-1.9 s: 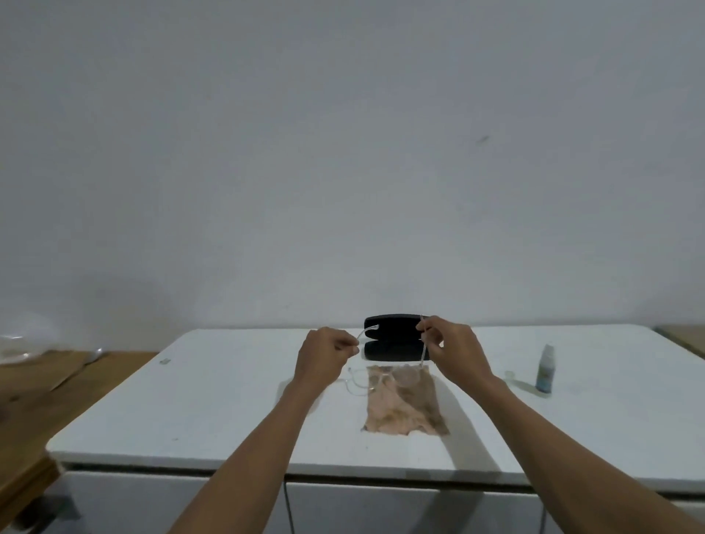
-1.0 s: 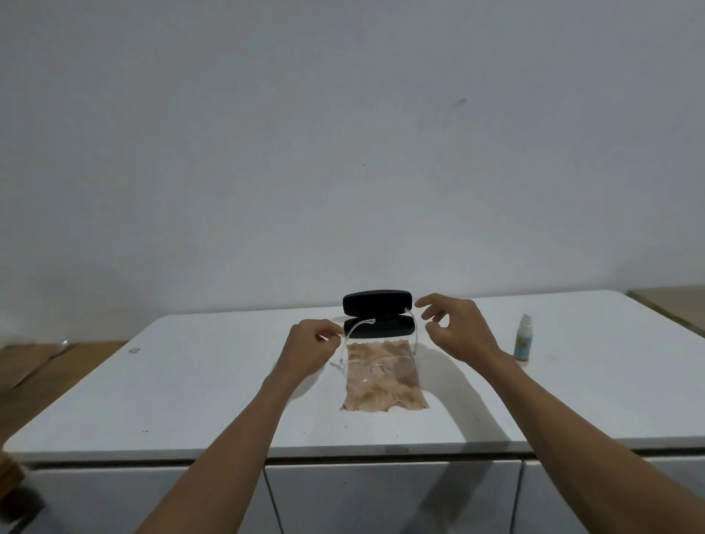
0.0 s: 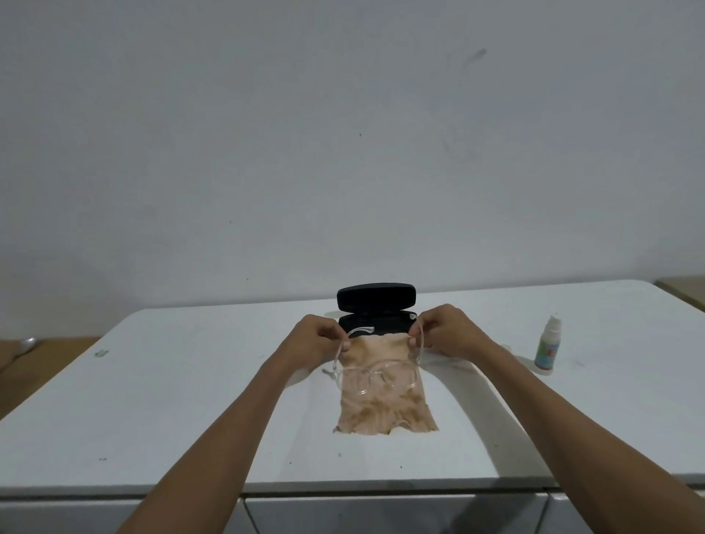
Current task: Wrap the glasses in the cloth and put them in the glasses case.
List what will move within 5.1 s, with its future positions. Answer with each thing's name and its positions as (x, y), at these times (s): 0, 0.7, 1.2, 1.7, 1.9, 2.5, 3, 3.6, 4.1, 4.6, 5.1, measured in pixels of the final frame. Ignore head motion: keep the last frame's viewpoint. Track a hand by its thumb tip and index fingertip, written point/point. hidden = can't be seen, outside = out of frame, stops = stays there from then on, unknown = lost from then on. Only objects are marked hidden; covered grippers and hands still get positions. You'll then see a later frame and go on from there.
tan cleaning cloth: (383, 385) (384, 398) (384, 403) (381, 407) (380, 400) (376, 376) stops
left hand: (345, 352)/(346, 351) (321, 364)/(346, 369) (326, 415)/(332, 399) (343, 423)/(349, 423) (347, 409)/(350, 411) (344, 370)/(343, 374) (348, 361)/(339, 359) (337, 361)/(342, 357) (334, 365)/(356, 354) (338, 359)/(347, 350) (365, 392)/(363, 357)
right hand: (419, 342)/(414, 343) (439, 353)/(417, 360) (450, 382)/(444, 376) (421, 427)/(417, 422) (420, 404)/(421, 410) (412, 356)/(411, 358) (416, 369)/(404, 371) (423, 351)/(424, 341) (417, 345)/(412, 339) (407, 356)/(390, 341) (400, 390)/(393, 353)

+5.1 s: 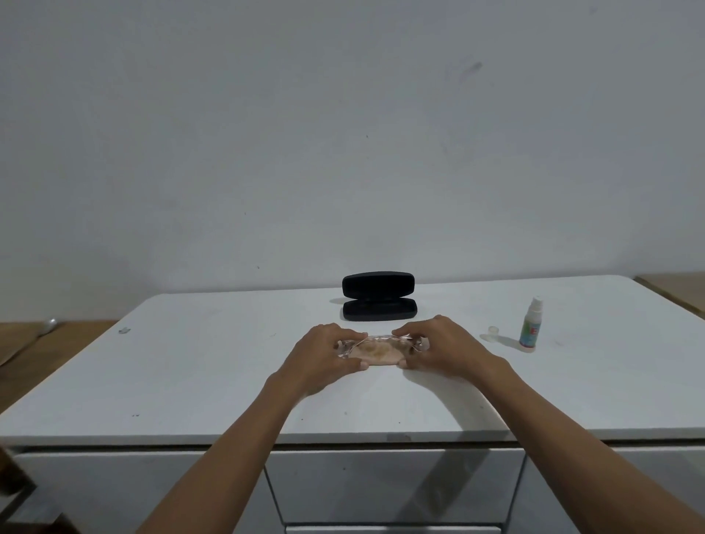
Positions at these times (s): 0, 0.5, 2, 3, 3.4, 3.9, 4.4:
clear-framed glasses: (382, 345) (381, 337) (377, 306) (379, 304) (376, 303) (377, 303) hidden
tan cleaning cloth: (381, 351) (378, 342) (375, 309) (377, 307) (376, 307) (377, 307) hidden
left hand: (368, 363)/(366, 334) (362, 348)/(369, 324) (340, 307)/(362, 298) (349, 310)/(352, 312) (347, 307)/(350, 307) (355, 268)/(359, 280) (353, 303)/(354, 294)
right hand: (399, 362)/(393, 331) (397, 347)/(391, 319) (398, 299)/(387, 296) (409, 310)/(403, 313) (407, 294)/(404, 291) (398, 271)/(396, 280) (400, 304)/(398, 297)

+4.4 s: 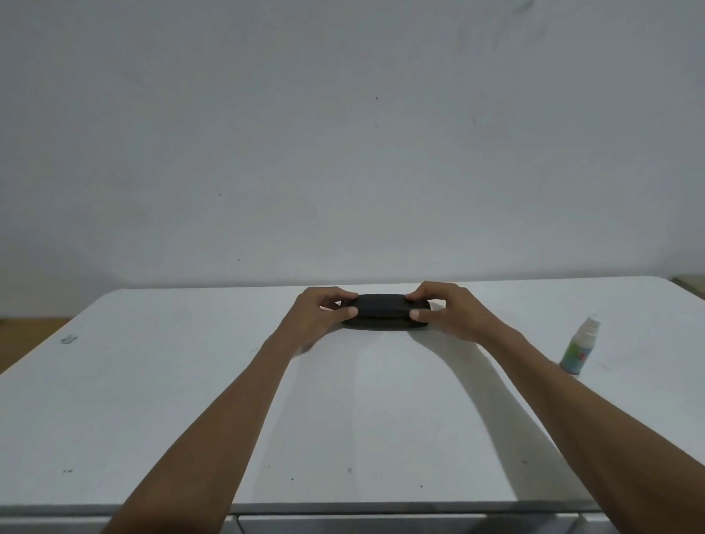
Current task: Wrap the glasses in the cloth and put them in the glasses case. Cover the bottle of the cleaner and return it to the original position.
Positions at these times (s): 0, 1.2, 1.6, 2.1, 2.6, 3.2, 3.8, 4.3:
black glasses case: (384, 310) (375, 285) stops
small cleaner spray bottle: (579, 347) (579, 347) (579, 347) (579, 347) (578, 346) (576, 347) (572, 343) (484, 296)
clear bottle cap: (527, 353) (527, 353) (527, 353) (532, 348) (537, 344) (588, 318) (577, 313) (488, 271)
left hand: (355, 311)/(356, 299) (357, 297)/(354, 284) (372, 303)/(349, 262) (540, 350)/(537, 312) (540, 362)/(553, 352) (593, 329)/(604, 320) (528, 350)/(512, 324) (426, 330)/(383, 307)
right hand: (412, 313)/(410, 304) (402, 295)/(399, 283) (418, 289)/(404, 269) (578, 288)/(584, 263) (571, 358)/(578, 341) (570, 355)/(571, 343) (567, 353)/(569, 347) (477, 304)/(481, 296)

